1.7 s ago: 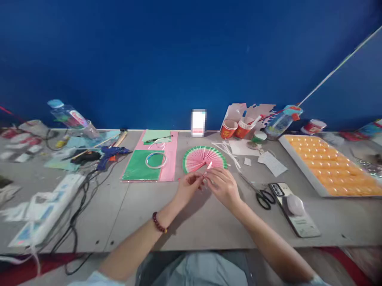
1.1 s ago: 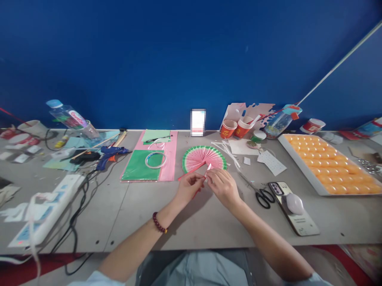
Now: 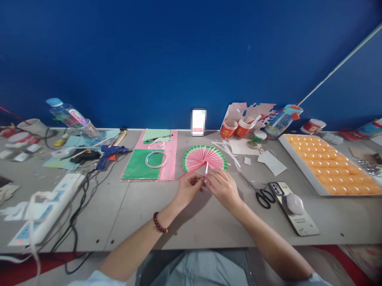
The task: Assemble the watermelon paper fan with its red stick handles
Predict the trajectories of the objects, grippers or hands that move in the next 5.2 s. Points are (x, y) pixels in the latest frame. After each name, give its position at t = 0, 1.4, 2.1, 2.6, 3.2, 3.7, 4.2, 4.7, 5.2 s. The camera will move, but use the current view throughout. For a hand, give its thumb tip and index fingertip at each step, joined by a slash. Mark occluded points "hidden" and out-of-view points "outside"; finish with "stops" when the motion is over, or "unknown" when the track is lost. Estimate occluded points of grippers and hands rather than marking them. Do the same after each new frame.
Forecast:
red stick handle: (205, 178) (203, 178) (204, 178) (203, 180) (206, 176) (204, 172) (199, 173) (202, 170) (196, 170)
white tape backing strip: (207, 168) (207, 168) (205, 169) (208, 169) (225, 162) (241, 157) (239, 159) hidden hidden
left hand: (208, 179)/(207, 181) (204, 176)/(204, 180) (208, 181)/(208, 177) (206, 179)/(207, 176) (205, 178)/(206, 176) (203, 176)/(204, 175) (201, 177)/(203, 168) (199, 176)/(203, 170) (192, 176)/(199, 169)
right hand: (209, 179)/(205, 182) (208, 177)/(202, 177) (210, 178)/(205, 180) (211, 176)/(207, 177) (226, 163)/(224, 163) (246, 158)/(244, 155) (248, 158)/(240, 159) (220, 169)/(212, 163) (216, 173)/(209, 166)

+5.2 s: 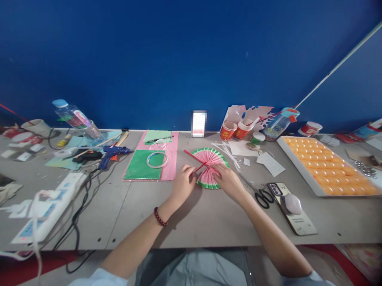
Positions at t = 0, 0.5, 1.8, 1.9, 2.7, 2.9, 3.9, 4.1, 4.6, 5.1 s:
red stick handle: (196, 170) (198, 171) (199, 175) (199, 175) (200, 177) (200, 177) (198, 175) (198, 176) (198, 176) (196, 181)
left hand: (192, 176)/(199, 169) (191, 177)/(199, 174) (195, 176)/(201, 175) (195, 177)/(202, 175) (200, 181)/(203, 178) (200, 181)/(202, 180) (199, 175)/(201, 175) stops
right hand: (216, 173)/(209, 167) (216, 167)/(210, 166) (214, 171)/(208, 169) (214, 171)/(208, 169) (213, 171)/(207, 169) (213, 170)/(207, 169) (203, 179)/(201, 181) (206, 177)/(204, 180) (206, 176)/(203, 179) (202, 180)/(196, 179)

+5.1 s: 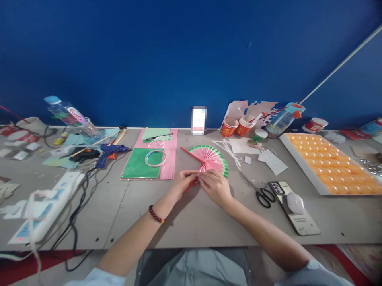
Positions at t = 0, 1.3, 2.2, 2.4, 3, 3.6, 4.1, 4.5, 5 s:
watermelon paper fan: (208, 162) (210, 170) (210, 171) (210, 171) (210, 171) (204, 162) stops
red stick handle: (195, 180) (195, 174) (194, 174) (194, 173) (194, 175) (191, 160) (194, 171) (197, 174) (199, 176)
left hand: (199, 174)/(200, 173) (195, 175)/(197, 173) (193, 175)/(195, 176) (193, 175)/(195, 176) (194, 176)/(196, 177) (185, 168)/(190, 157) (189, 172)/(191, 173) (196, 177)/(193, 178) (196, 181)/(194, 184)
right hand: (202, 178)/(196, 178) (205, 170)/(206, 173) (204, 169)/(203, 172) (203, 169)/(203, 171) (199, 172)/(200, 174) (206, 170)/(202, 174) (216, 170)/(217, 172) (222, 179)/(225, 179) (217, 173)/(219, 171)

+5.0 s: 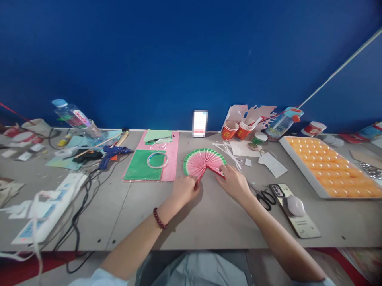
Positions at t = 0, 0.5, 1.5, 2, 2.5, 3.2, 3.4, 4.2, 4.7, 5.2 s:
red stick handle: (200, 178) (203, 180) (204, 179) (204, 181) (204, 182) (204, 182) (204, 182) (207, 182) stops
left hand: (197, 183)/(195, 186) (200, 187)/(199, 190) (204, 184)/(201, 188) (201, 189)/(201, 190) (198, 189)/(202, 189) (198, 189)/(201, 189) (199, 190)/(201, 189) (204, 186)/(206, 186) stops
right hand: (219, 175)/(220, 173) (213, 168)/(213, 168) (208, 164)/(208, 166) (222, 172)/(219, 169) (227, 173)/(224, 167) (224, 167)/(221, 169) (224, 169)/(221, 171) (218, 176)/(215, 179) (219, 177)/(216, 182) (215, 177)/(214, 182)

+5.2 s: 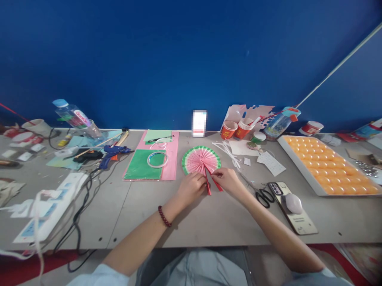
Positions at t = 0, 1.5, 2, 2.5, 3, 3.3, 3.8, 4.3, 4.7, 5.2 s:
watermelon paper fan: (202, 161) (201, 162) (200, 165) (196, 174) stops
red stick handle: (207, 180) (209, 181) (213, 180) (214, 178) (214, 179) (214, 177) stops
left hand: (205, 185)/(207, 184) (206, 184)/(208, 183) (200, 177)/(205, 172) (203, 177)/(207, 171) (204, 176)/(206, 177) (203, 177)/(205, 176) (203, 178)/(206, 172) (206, 176)/(208, 175) (206, 176)/(207, 176) (205, 173)/(208, 175)

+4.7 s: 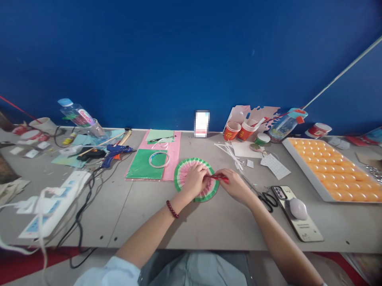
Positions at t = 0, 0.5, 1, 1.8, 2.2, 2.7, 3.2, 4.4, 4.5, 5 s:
watermelon paper fan: (196, 179) (197, 178) (197, 177) (200, 169) (199, 176) (198, 177) (202, 167) stops
red stick handle: (217, 177) (218, 176) (218, 176) (218, 172) (218, 173) (218, 176) (218, 171) (220, 169) stops
left hand: (207, 177)/(209, 177) (207, 174)/(210, 176) (208, 175)/(212, 176) (205, 169)/(207, 166) (207, 172)/(207, 171) (208, 174)/(210, 175) (203, 168)/(205, 162) (192, 159)/(191, 157) (194, 160)/(194, 157) (195, 164)/(192, 159)
right hand: (220, 179)/(214, 176) (220, 178)/(216, 177) (217, 176)/(215, 177) (221, 172)/(219, 175) (220, 173)/(217, 175) (216, 177)/(213, 176) (222, 173)/(218, 173) (225, 171)/(220, 171) stops

